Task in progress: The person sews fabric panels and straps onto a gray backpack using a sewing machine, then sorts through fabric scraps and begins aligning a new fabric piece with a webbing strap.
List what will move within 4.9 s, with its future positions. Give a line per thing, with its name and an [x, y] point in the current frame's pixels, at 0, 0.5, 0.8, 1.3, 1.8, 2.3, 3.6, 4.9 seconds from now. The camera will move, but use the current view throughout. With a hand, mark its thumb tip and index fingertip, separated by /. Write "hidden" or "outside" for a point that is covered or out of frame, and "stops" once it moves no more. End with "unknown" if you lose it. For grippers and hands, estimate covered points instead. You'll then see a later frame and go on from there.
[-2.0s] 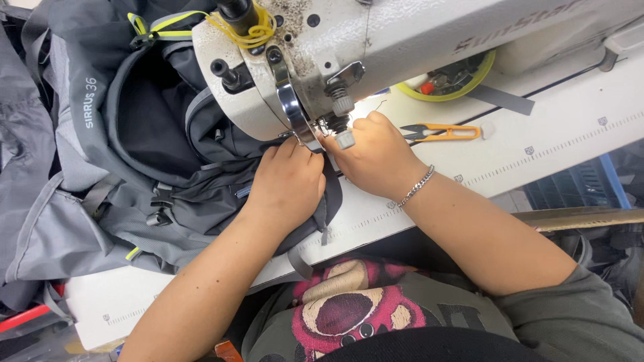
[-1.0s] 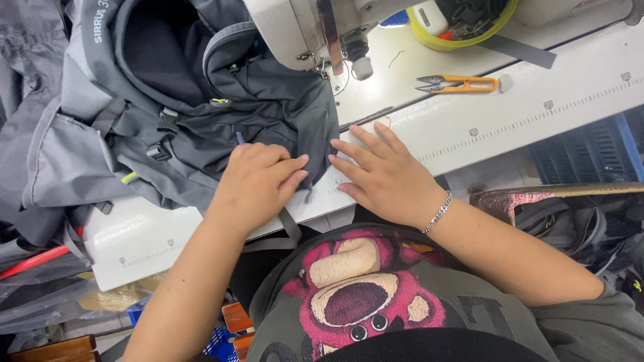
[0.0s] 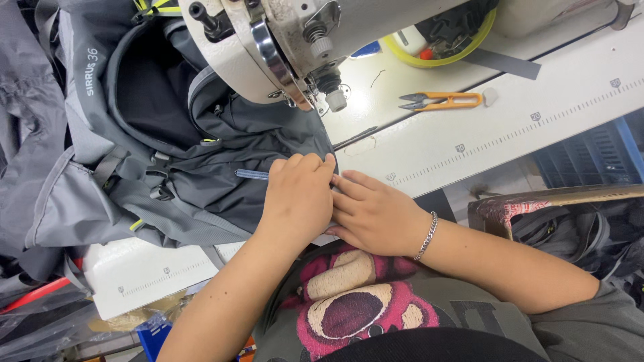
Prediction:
gray Sirrus 36 backpack: [113, 133] [113, 132] [117, 136] [116, 128] [103, 103] [99, 101] stops
left hand: [329, 182]/[332, 162] [331, 184]/[335, 166] [330, 188]/[334, 172] [322, 173]/[326, 158] [308, 139]/[306, 138] [306, 137]/[307, 129] [310, 128]/[302, 133] [282, 151]/[310, 134]
right hand: [326, 230]/[328, 207] [345, 205]/[340, 199] [346, 156]/[334, 151] [346, 145]/[329, 138] [334, 113]/[318, 108] [326, 154]/[316, 149] [311, 155]/[318, 144] [328, 139]/[315, 134]

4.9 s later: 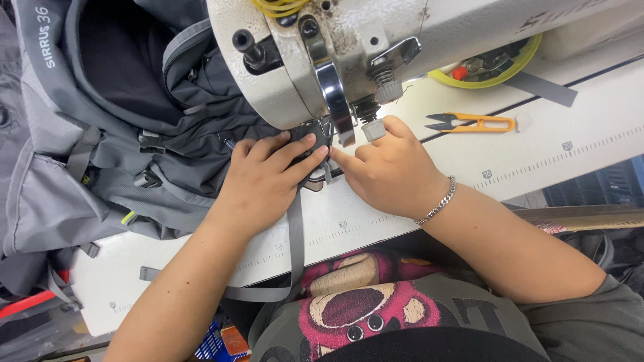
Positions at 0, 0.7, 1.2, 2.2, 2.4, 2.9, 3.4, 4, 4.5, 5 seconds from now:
gray Sirrus 36 backpack: [89, 111] [88, 114] [181, 91] [99, 118] [84, 110] [77, 115] [92, 124] [91, 116] [90, 117] [98, 121]
left hand: [294, 167]/[325, 151] [302, 161]/[321, 132] [313, 153]/[324, 133] [295, 173]/[300, 152] [300, 162]/[292, 150] [305, 154]/[303, 138] [321, 190]/[327, 164] [314, 176]/[325, 162] [312, 177]/[323, 158] [316, 171]/[325, 155]
right hand: [345, 158]/[331, 152] [342, 151]/[329, 145] [335, 167]/[352, 152] [328, 140]/[326, 137] [338, 138]/[330, 126] [332, 136]/[327, 130] [352, 150]/[336, 143] [349, 149]/[345, 149] [349, 144]/[345, 143] [349, 140]/[343, 137]

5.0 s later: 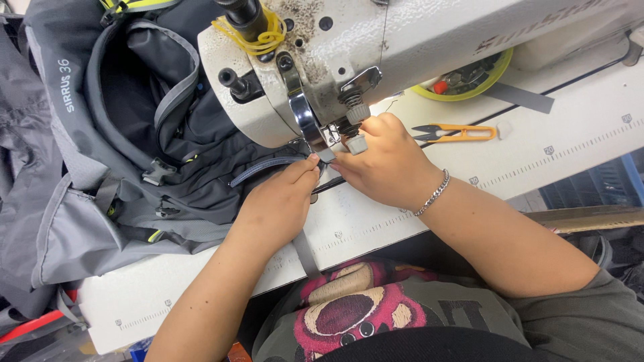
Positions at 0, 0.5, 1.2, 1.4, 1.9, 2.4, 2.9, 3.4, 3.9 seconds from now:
gray Sirrus 36 backpack: [106, 151] [112, 152] [115, 153] [115, 152] [114, 152] [113, 151] [112, 151] [119, 144] [124, 157]
left hand: [310, 188]/[318, 173] [320, 169]/[318, 158] [323, 161]/[319, 150] [323, 159]/[317, 148] [323, 160]/[316, 145] [323, 157]/[315, 142] [315, 172]/[312, 148] [284, 103]/[278, 91] [293, 103]/[284, 105]
right hand: [339, 158]/[332, 156] [338, 154]/[332, 152] [341, 149]/[343, 150] [341, 150]/[344, 151] [338, 150]/[341, 150] [340, 148]/[340, 147] [329, 162]/[317, 154] [322, 172]/[310, 165] [326, 173]/[314, 167]

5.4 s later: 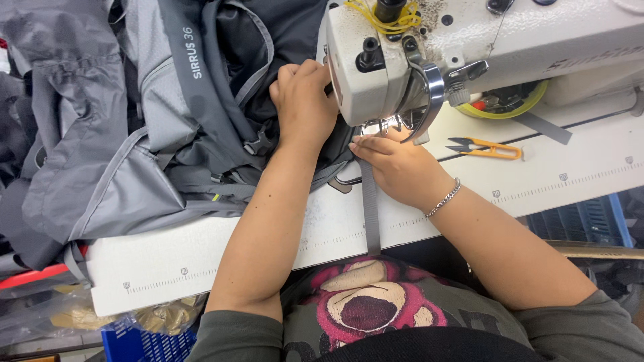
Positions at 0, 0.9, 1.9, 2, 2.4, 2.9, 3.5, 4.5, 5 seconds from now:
gray Sirrus 36 backpack: [191, 116] [186, 141] [176, 142] [176, 142] [174, 140] [178, 139] [221, 151] [61, 301] [116, 323]
left hand: [333, 89]/[334, 88] [323, 130]/[316, 126] [334, 132]/[333, 128] [335, 130]/[334, 126] [338, 129]/[337, 127] [337, 133]/[332, 130] [189, 220]/[87, 188] outside outside
right hand: [376, 158]/[352, 147] [377, 156]/[367, 154] [371, 155]/[370, 153] [372, 154]/[371, 152] [373, 154]/[375, 156] [374, 150]/[373, 150] [345, 184]/[341, 160] [193, 268]/[146, 253] [220, 312]/[209, 306]

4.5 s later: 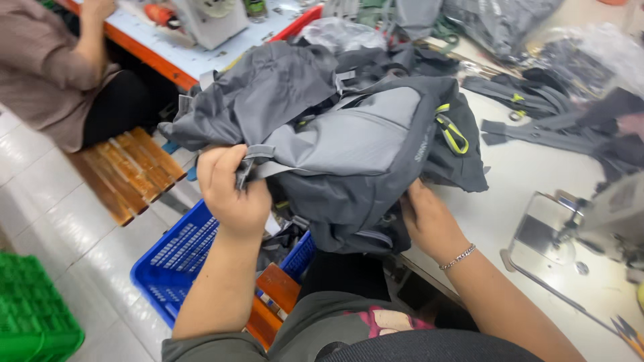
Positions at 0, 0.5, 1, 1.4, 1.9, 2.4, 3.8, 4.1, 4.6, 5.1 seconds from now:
gray Sirrus 36 backpack: [337, 151] [291, 189] [231, 226] [233, 232] stops
gray fabric panel with webbing straps: [335, 98] [335, 98] [335, 98] [335, 98] [345, 96] [356, 93] [358, 116] [442, 156] [435, 149] [443, 165]
left hand: [248, 149]/[247, 146] [160, 211]/[150, 203] [115, 245]/[109, 236] [259, 156]/[259, 146] [347, 123]/[337, 119] [351, 132]/[343, 115] [399, 160]/[401, 155] [448, 214]/[457, 198] [415, 159]/[414, 141] [436, 230]/[456, 214]
right hand: [400, 203]/[401, 172] [358, 244]/[355, 234] [391, 205]/[389, 192] [391, 201]/[402, 176] [407, 188]/[417, 168] [546, 239]/[588, 197] [462, 212]/[472, 201] [455, 233]/[461, 195] [476, 223]/[473, 221] [487, 209]/[520, 196]

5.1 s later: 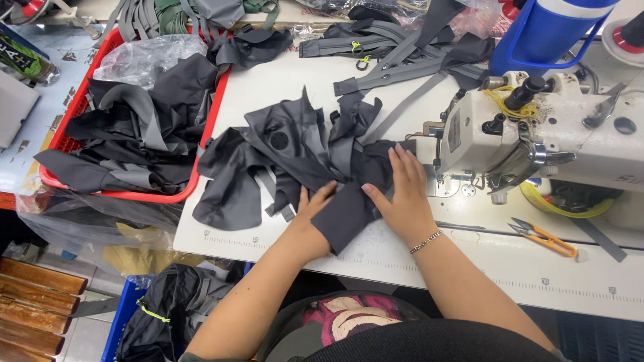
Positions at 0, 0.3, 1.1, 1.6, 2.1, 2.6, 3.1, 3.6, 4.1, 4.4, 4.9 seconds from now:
gray fabric panel with webbing straps: [307, 161] [304, 165] [279, 160] [303, 178] [302, 168] [267, 138] [280, 152] [250, 147] [256, 154] [252, 156] [260, 152]
left hand: [339, 221]/[349, 195] [323, 188]/[318, 150] [278, 157]/[277, 151] [274, 165]/[280, 160] [235, 159]/[237, 166] [296, 167]/[293, 143] [326, 206]/[323, 201] [270, 173]/[257, 146] [336, 192]/[354, 164] [330, 178]/[331, 175] [340, 188]/[336, 168]
right hand: [365, 186]/[389, 154] [350, 206]/[367, 168] [362, 205]/[365, 174] [389, 187]/[384, 188] [408, 183]/[399, 192] [373, 187]/[375, 177] [377, 180]/[392, 158] [371, 191]/[381, 173] [381, 181]/[387, 175] [375, 184]/[395, 159] [381, 186]/[380, 186]

